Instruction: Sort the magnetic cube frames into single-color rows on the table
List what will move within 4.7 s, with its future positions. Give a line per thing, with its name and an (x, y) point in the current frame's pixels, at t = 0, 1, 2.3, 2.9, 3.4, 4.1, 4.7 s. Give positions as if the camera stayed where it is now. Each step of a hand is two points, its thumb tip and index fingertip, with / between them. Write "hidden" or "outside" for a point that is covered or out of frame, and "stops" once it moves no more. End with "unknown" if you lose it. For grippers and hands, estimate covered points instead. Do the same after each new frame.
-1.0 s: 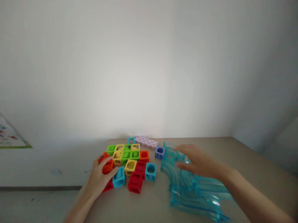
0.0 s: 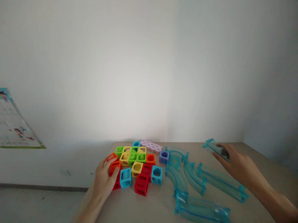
clear blue straight track: (219, 151) (132, 142) hidden (128, 142) stops
clear blue straight track: (223, 182) (223, 182) (223, 182) (219, 182) (215, 160) (109, 148) (104, 161)
clear blue curved track: (177, 153) (177, 153) (140, 154) stops
clear blue track piece: hidden hidden hidden hidden hidden (165, 140) (152, 145)
left hand: (116, 166)/(116, 159) (132, 142)/(130, 139) unknown
right hand: (212, 154)/(213, 148) (160, 144)/(160, 141) (150, 157)/(146, 156) (210, 179)/(195, 160) (213, 158)/(211, 154) (163, 142)/(163, 146) (161, 146)/(161, 144)

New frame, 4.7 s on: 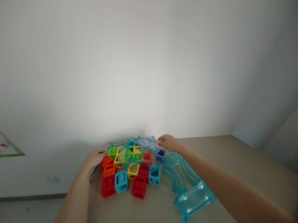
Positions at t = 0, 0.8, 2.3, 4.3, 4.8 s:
clear blue straight track: (96, 166) hidden (101, 158) (104, 165) (104, 165)
clear blue straight track: (195, 200) (206, 205) hidden (143, 220) (143, 220)
clear blue curved track: (176, 174) (176, 174) hidden (181, 169) (202, 167)
clear blue curved track: (190, 172) (190, 172) (190, 172) (193, 165) (205, 166)
right hand: (157, 144)/(158, 142) (213, 205)/(202, 196) (155, 141)/(154, 136) (184, 175)/(188, 175) (206, 169)/(206, 176)

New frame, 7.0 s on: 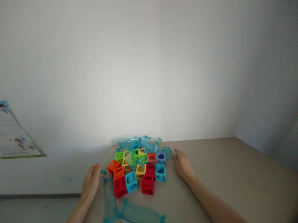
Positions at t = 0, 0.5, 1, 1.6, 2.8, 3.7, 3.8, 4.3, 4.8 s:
red cube frame: (148, 185) (148, 185) (148, 185) (148, 185) (145, 183) (131, 171) (131, 171) (132, 171) (134, 170)
red cube frame: (150, 171) (150, 171) (150, 171) (150, 171) (150, 171) (151, 175) (151, 174) (150, 180) (156, 174)
light blue cube frame: (161, 173) (161, 173) (161, 173) (161, 173) (161, 173) (158, 161) (158, 161) (152, 161) (152, 161)
left hand: (101, 164)/(101, 163) (98, 162)/(101, 165) (101, 164)/(105, 163) (114, 159)/(117, 158) (138, 184)/(141, 182) (127, 168)/(134, 164) (127, 168)/(134, 165) (129, 167)/(133, 164) (133, 170)/(132, 169)
right hand: (175, 154)/(173, 148) (177, 158)/(174, 152) (177, 160)/(172, 153) (168, 165)/(164, 162) (145, 201)/(147, 170) (157, 177)/(151, 175) (156, 177)/(150, 176) (152, 176)/(152, 179) (157, 175)/(159, 169)

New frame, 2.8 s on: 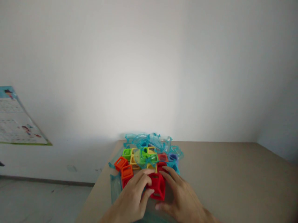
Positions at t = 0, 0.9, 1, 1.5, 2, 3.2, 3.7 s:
red cube frame: (157, 187) (141, 172) (141, 172) (143, 173) (146, 173) (152, 190) (152, 191)
red cube frame: (162, 168) (163, 178) (162, 177) (164, 185) (172, 180) (168, 186) (168, 187)
light blue cube frame: (173, 167) (170, 164) (171, 163) (167, 166) stops
left hand: (150, 189)/(154, 187) (137, 169)/(146, 165) (137, 169)/(145, 166) (139, 168)/(144, 166) (145, 172)/(143, 171) (154, 198)/(158, 179) (153, 197)/(159, 183)
right hand: (157, 208)/(159, 173) (169, 180)/(162, 178) (168, 181)/(162, 179) (166, 181)/(166, 185) (172, 181)/(174, 174) (169, 194)/(170, 169) (169, 195)/(170, 171)

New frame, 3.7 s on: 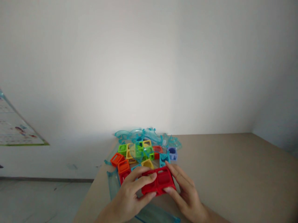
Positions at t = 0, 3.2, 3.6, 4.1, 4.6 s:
red cube frame: (149, 184) (214, 191) (190, 169) stops
red cube frame: (165, 180) (205, 202) (192, 182) stops
left hand: (151, 190)/(156, 176) (212, 207)/(203, 181) (130, 183)/(124, 176) (132, 177)/(125, 175) (132, 175)/(124, 169)
right hand: (167, 187)/(167, 164) (207, 205)/(200, 179) (197, 186)/(191, 171) (198, 185)/(190, 169) (197, 184)/(191, 173)

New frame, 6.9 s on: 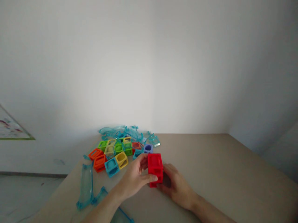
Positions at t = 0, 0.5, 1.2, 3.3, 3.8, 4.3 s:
red cube frame: (156, 175) (153, 172) (155, 171) (152, 180) stops
red cube frame: (155, 185) (160, 185) (168, 182) (164, 180) (166, 181) (160, 173)
red cube frame: (155, 163) (144, 159) (143, 161) (139, 178) stops
left hand: (158, 178)/(155, 158) (146, 163)/(148, 157) (148, 176)/(147, 162) (146, 188)/(150, 181) stops
right hand: (157, 184)/(155, 173) (160, 182)/(156, 173) (164, 173)/(159, 175) unknown

